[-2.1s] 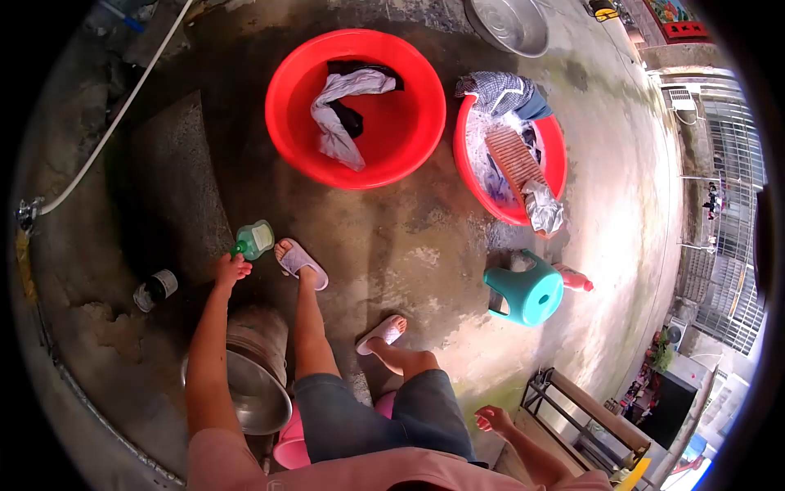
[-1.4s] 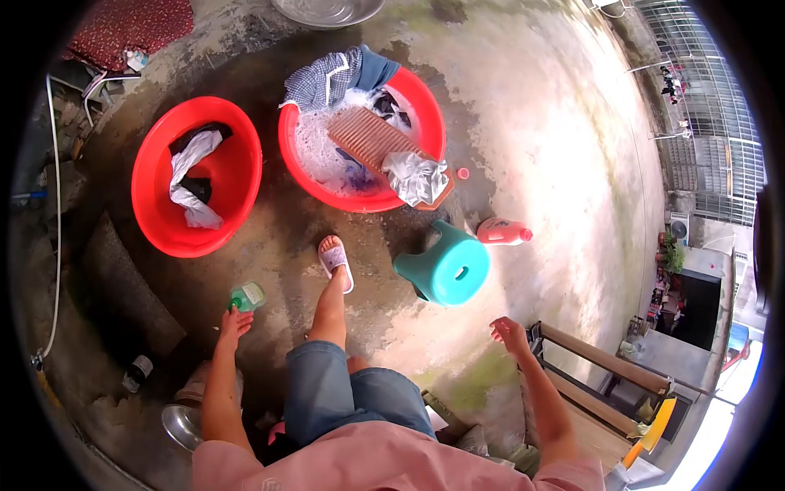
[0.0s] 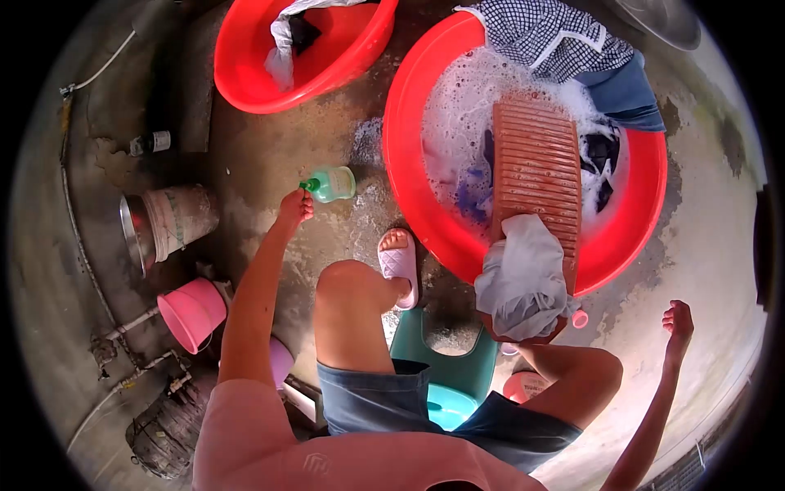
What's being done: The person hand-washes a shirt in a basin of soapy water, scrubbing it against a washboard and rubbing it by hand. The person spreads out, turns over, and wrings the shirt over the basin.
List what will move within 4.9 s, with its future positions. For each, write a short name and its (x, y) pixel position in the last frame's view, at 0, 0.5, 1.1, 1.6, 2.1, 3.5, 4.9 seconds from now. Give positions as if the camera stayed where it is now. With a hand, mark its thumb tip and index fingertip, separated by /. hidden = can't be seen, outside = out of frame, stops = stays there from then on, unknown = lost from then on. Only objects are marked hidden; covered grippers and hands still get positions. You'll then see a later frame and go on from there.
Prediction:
green pump soap bottle: (331, 184) (328, 209) (325, 219) (323, 212) (322, 250) stops
light gray shirt: (522, 277) (522, 277) (522, 277) (522, 277) (522, 277) (518, 358) (531, 367)
left hand: (298, 187)/(305, 197) (305, 200)/(310, 210) (302, 223)/(310, 231) (300, 219)/(311, 227) (244, 228)/(271, 237) (486, 409)/(490, 403) (539, 399)/(524, 394)
right hand: (680, 308)/(672, 307) (641, 446)/(637, 437) (611, 472)/(609, 459) (590, 391)/(582, 383) (592, 373)/(587, 366) (551, 413)/(560, 406) (574, 413)/(568, 413)

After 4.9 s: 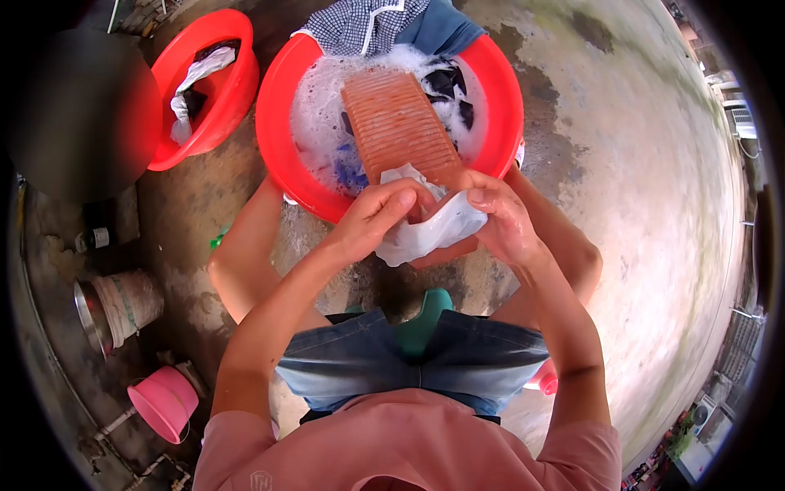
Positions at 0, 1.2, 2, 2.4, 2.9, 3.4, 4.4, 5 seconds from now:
light gray shirt: (428, 223) (414, 166) (408, 184) (407, 190) (406, 185) (407, 198) (408, 183) (405, 157)
left hand: (404, 187)/(410, 221) (350, 56)/(371, 48) (346, 63)/(382, 56) (348, 68)/(370, 84) (343, 79)/(378, 78) (342, 81)/(367, 73) (339, 70)/(373, 76) (338, 48)/(360, 95)
right hand: (474, 190)/(476, 205) (360, 39)/(366, 48) (341, 83)/(357, 96) (319, 102)/(339, 113) (337, 89)/(356, 105) (340, 64)/(362, 84) (348, 79)/(371, 93) (414, 31)/(418, 76)

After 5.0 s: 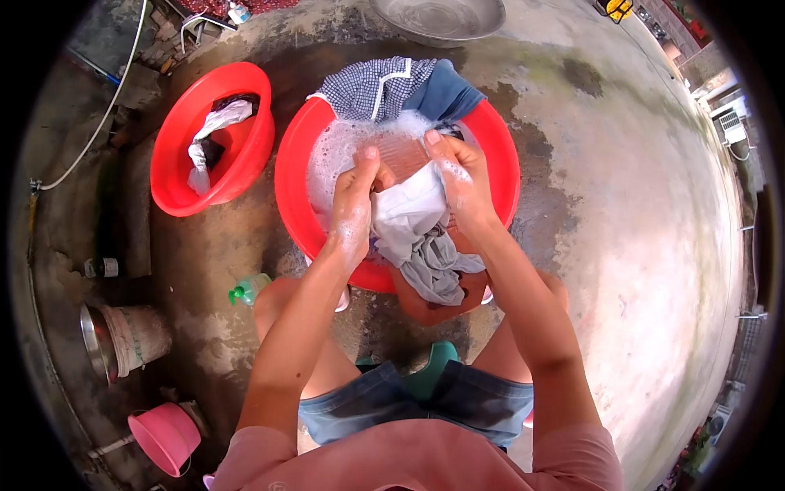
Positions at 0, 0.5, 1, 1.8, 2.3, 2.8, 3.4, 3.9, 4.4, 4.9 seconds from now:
light gray shirt: (420, 233) (425, 275) (431, 272) (422, 249) (422, 216) (413, 272) (421, 275) (442, 242) (433, 245) (440, 250)
left hand: (370, 146)/(387, 188) (365, 153)/(395, 154) (367, 172)/(369, 166) (360, 149)/(369, 194) (371, 170)/(366, 194) (370, 158)/(397, 149) (370, 172)/(394, 165) (415, 213)/(399, 222) (413, 209)/(414, 218) (416, 244)/(412, 243)
right hand: (431, 134)/(433, 172) (355, 197)/(377, 208) (362, 194)/(378, 200) (395, 183)/(404, 198) (468, 120)/(456, 140) (359, 177)/(367, 180) (366, 186)/(381, 197) (491, 182)/(461, 182) (499, 189)/(490, 207) (493, 183)/(484, 206)

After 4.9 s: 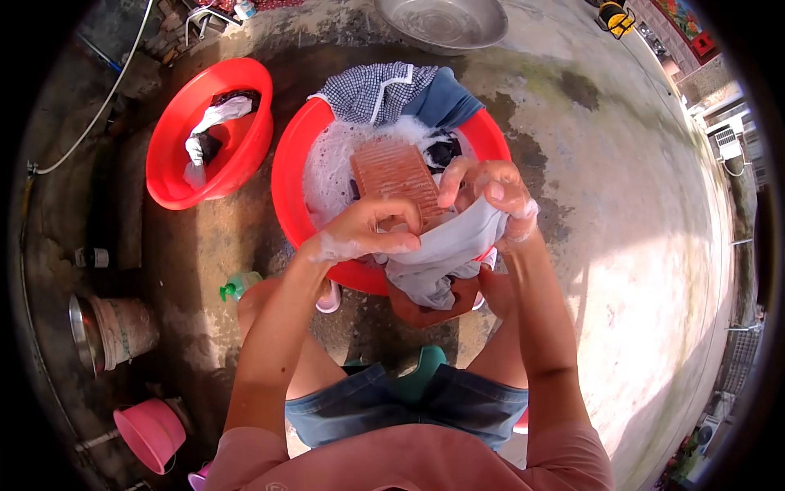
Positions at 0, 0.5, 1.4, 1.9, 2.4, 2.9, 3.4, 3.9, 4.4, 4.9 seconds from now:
light gray shirt: (442, 250) (418, 261) (416, 237) (398, 234) (394, 236) (424, 262) (426, 275) (428, 240) (408, 239) (425, 278)
left hand: (417, 244)/(413, 243) (390, 163)/(403, 167) (377, 162)/(401, 160) (329, 175)/(361, 164) (324, 183)/(334, 185) (384, 149)/(412, 155) (381, 163)/(398, 167) (406, 187)/(406, 200) (354, 149)/(373, 153) (383, 142)/(408, 155)
right hand: (497, 188)/(486, 210) (443, 163)/(436, 176) (427, 148)/(440, 176) (426, 210)/(420, 206) (435, 219)/(450, 212) (368, 199)/(378, 198) (371, 206)/(382, 207) (432, 167)/(428, 188) (394, 189)/(413, 184) (338, 249)/(345, 249)

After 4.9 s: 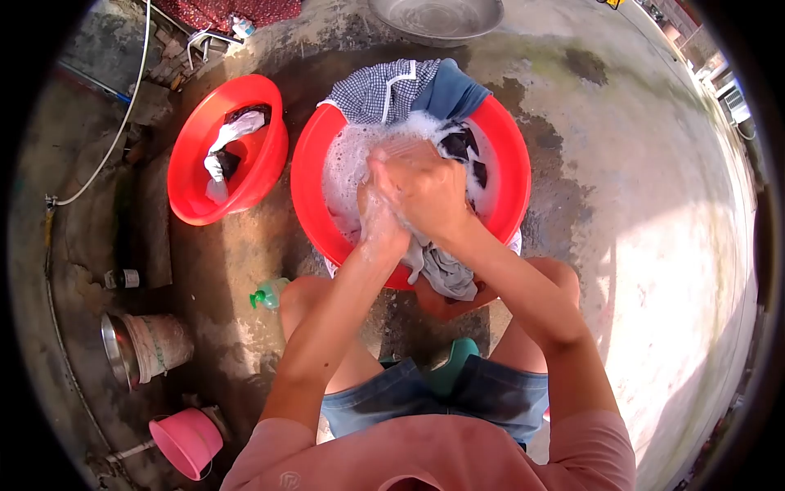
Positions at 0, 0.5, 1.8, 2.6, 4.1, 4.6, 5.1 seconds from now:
light gray shirt: (438, 265) (445, 270) (425, 219) (418, 220) (437, 254) stops
left hand: (383, 137)/(408, 147) (377, 152)/(396, 161) (362, 144)/(382, 153) (386, 174)/(402, 183) (393, 160)/(414, 146) (378, 160)/(405, 155) (399, 154)/(412, 160)
right hand: (351, 244)/(358, 243) (383, 170)/(394, 182) (459, 123)/(454, 147) (411, 169)/(409, 163) (384, 172)/(404, 180) (396, 160)/(414, 173) (398, 148)/(415, 166)

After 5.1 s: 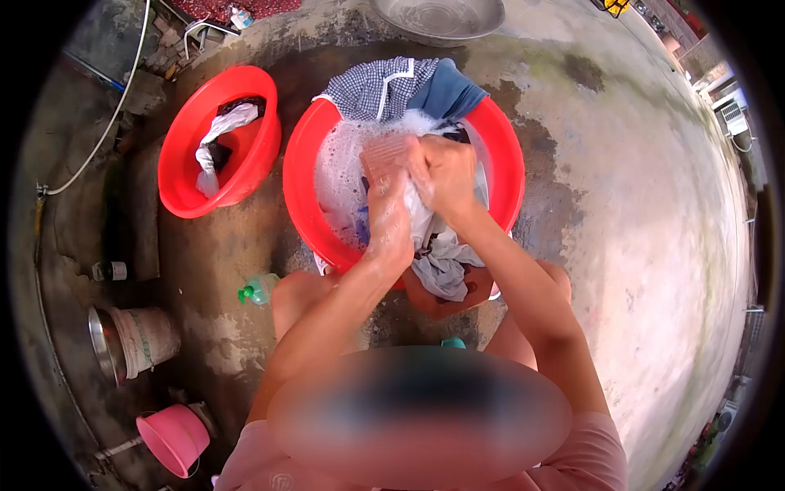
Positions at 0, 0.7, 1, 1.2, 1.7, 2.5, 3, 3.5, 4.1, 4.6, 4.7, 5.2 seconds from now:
light gray shirt: (435, 249) (422, 211) (410, 204) (407, 203) (429, 264) (414, 245) (408, 216) (405, 219) (407, 217) (412, 210) (422, 205) (419, 211)
left hand: (399, 152)/(411, 159) (365, 140)/(385, 151) (344, 140)/(363, 159) (336, 143)/(354, 165) (384, 157)/(402, 154) (394, 152)/(409, 161) (362, 141)/(388, 148) (358, 162)/(391, 163) (298, 177)/(351, 185) (359, 163)/(369, 176) (368, 159)/(372, 172) (375, 157)/(401, 149)
right hand: (400, 146)/(416, 164) (444, 131)/(439, 156) (437, 161)/(435, 169) (442, 175)/(443, 181) (382, 173)/(390, 174) (362, 177)/(389, 198) (434, 132)/(444, 166) (435, 148)/(422, 176) (464, 157)/(462, 165) (444, 148)/(438, 158) (448, 132)/(446, 143) (375, 162)/(399, 171)

